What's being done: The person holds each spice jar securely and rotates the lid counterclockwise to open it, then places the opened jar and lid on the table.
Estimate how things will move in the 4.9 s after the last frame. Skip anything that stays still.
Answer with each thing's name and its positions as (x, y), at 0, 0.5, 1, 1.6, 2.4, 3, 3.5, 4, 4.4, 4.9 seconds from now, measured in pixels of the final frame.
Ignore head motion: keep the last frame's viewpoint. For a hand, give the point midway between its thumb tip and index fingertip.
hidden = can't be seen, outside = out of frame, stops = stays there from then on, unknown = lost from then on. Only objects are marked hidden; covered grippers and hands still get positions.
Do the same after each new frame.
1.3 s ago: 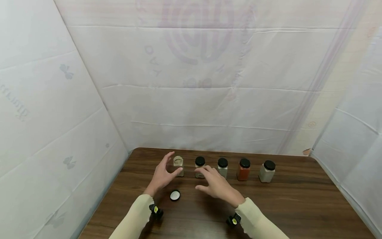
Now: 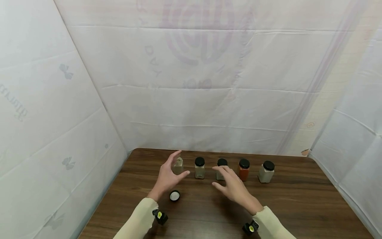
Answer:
left hand: (181, 163) (184, 164) (188, 166) (190, 167) (193, 167) (193, 167) stops
right hand: (208, 177) (208, 176) (209, 171) (206, 166) (201, 164) (200, 163) (199, 162) (198, 161) stops

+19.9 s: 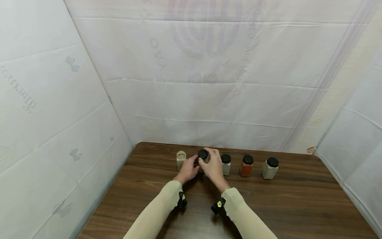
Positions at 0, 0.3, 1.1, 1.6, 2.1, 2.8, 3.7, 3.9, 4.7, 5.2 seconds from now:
black jar lid with white lining: (203, 154) (203, 153) (205, 154) (208, 156) (209, 157) (209, 160) (207, 169) (206, 171) (202, 182) (200, 187)
right hand: (197, 153) (198, 153) (200, 155) (202, 156) (204, 157) (204, 160) (202, 169) (201, 172) (196, 183) (194, 188)

